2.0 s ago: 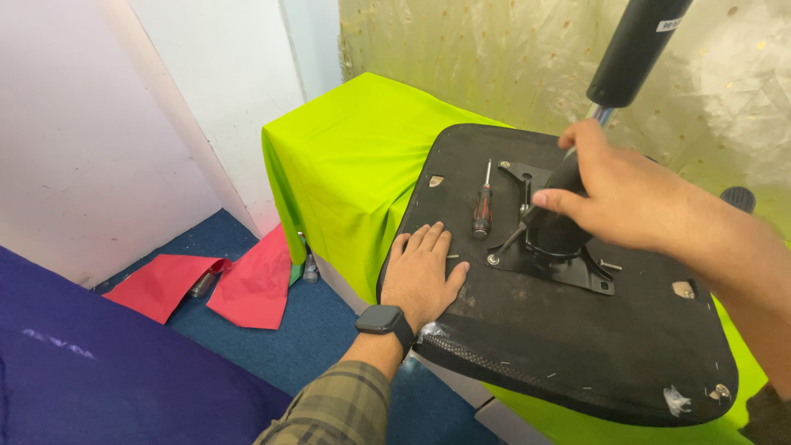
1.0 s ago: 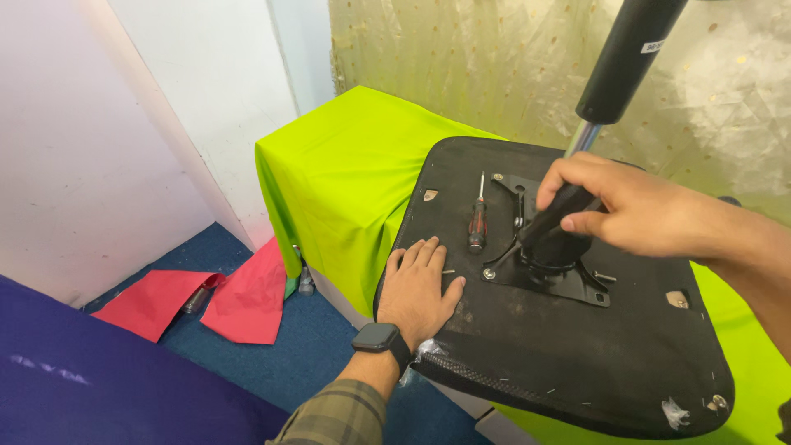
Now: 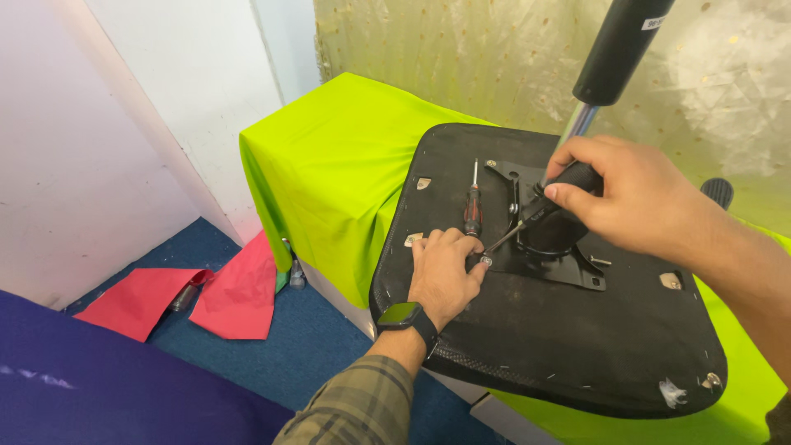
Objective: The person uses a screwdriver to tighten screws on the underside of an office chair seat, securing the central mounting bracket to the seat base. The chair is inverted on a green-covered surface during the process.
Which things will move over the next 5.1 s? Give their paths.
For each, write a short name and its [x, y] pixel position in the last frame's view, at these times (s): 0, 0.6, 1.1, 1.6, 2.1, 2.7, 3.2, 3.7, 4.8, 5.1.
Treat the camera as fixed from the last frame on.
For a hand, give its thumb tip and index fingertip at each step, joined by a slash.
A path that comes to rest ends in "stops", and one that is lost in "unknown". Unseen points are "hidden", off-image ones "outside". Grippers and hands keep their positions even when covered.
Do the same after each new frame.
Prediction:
black-handled screwdriver: [546, 204] [542, 205] [541, 208] [535, 203] [528, 205] [532, 202] [537, 197] [533, 199] stops
right hand: [550, 194]/[556, 177] [549, 212]/[545, 187] [553, 223]/[544, 199] [531, 202]/[544, 178] [527, 206]/[522, 174] [533, 204]/[530, 172] [541, 198]/[551, 157] [531, 199]/[530, 165] [534, 209]/[528, 172] [535, 202]/[531, 165]

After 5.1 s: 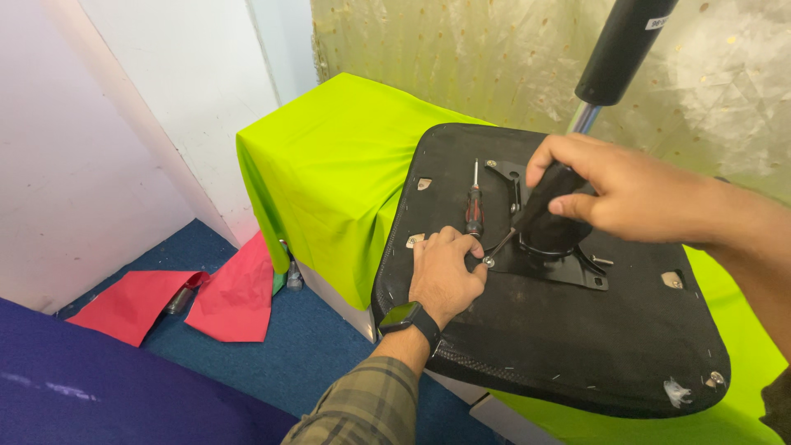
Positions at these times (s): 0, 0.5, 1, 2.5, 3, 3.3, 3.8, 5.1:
right hand: [539, 205]/[535, 168] [541, 207]/[541, 165] [547, 193]/[570, 169] [542, 206]/[560, 175] [526, 184]/[541, 168] [552, 187]/[538, 161] [533, 204]/[531, 160] [531, 208]/[550, 162]

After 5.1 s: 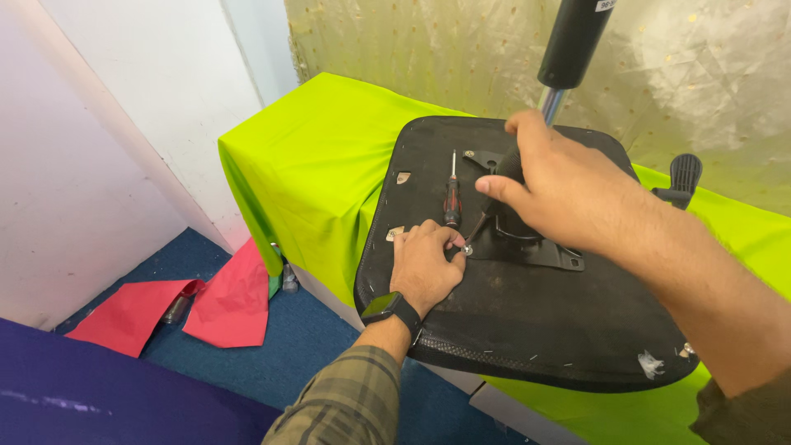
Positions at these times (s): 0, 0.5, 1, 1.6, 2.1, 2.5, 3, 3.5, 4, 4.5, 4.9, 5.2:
right hand: [497, 189]/[512, 143] [507, 189]/[511, 156] [506, 195]/[495, 161] [497, 189]/[504, 146] [511, 187]/[524, 158] [514, 184]/[524, 160] [499, 193]/[492, 150] [508, 179]/[526, 140] [505, 192]/[501, 158] [514, 186]/[525, 138] [497, 212]/[492, 177] [499, 180]/[517, 159]

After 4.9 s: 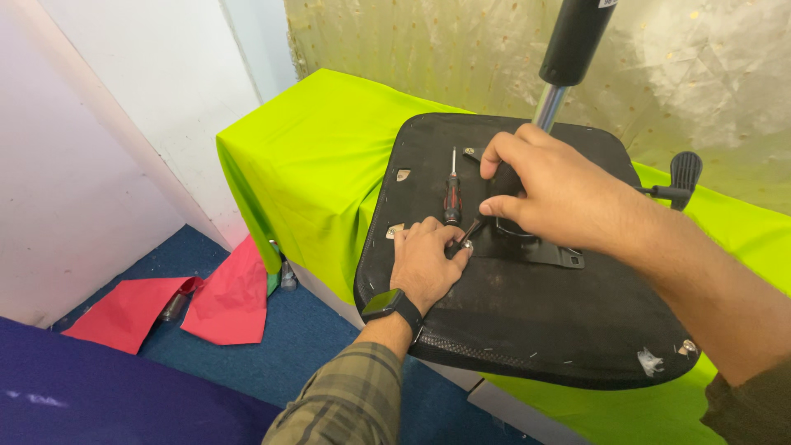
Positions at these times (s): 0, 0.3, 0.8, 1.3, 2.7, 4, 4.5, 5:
right hand: [497, 210]/[493, 175] [499, 178]/[518, 157] [495, 178]/[515, 161] [493, 181]/[512, 161] [492, 179]/[513, 157] [485, 171]/[489, 136] [493, 173]/[511, 137] [497, 186]/[489, 154]

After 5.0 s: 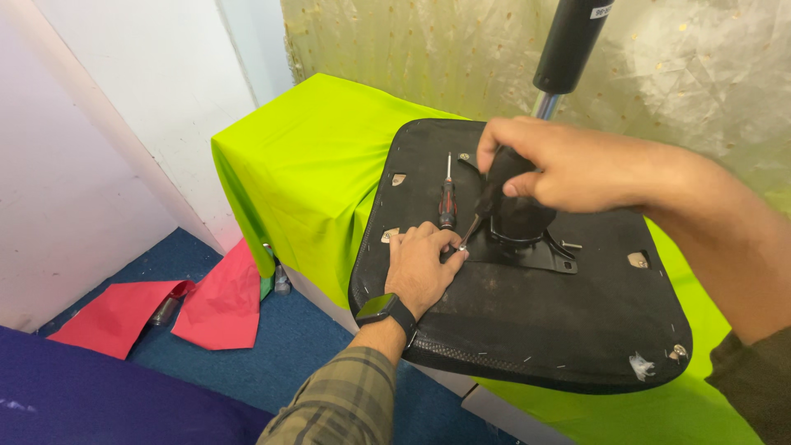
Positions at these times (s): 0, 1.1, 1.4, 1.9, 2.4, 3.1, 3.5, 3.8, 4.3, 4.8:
right hand: [490, 190]/[482, 158] [501, 179]/[511, 145] [494, 194]/[481, 159] [489, 182]/[491, 141] [484, 178]/[502, 148] [480, 189]/[479, 148] [486, 187]/[473, 155] [490, 174]/[512, 140] [486, 169]/[509, 143] [490, 184]/[501, 149]

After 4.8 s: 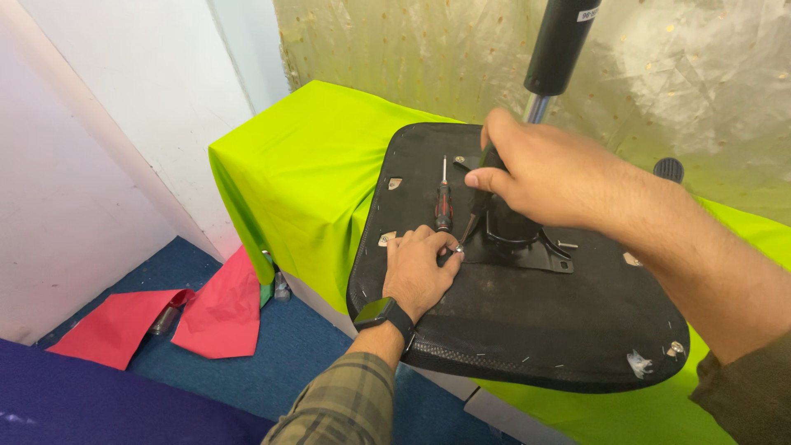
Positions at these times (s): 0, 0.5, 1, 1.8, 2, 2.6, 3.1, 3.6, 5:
right hand: [485, 185]/[495, 151] [492, 180]/[503, 149] [482, 198]/[473, 167] [470, 204]/[454, 169] [478, 189]/[493, 147] [486, 194]/[490, 157] [469, 194]/[477, 148] [482, 189]/[494, 150] [498, 191]/[512, 154]

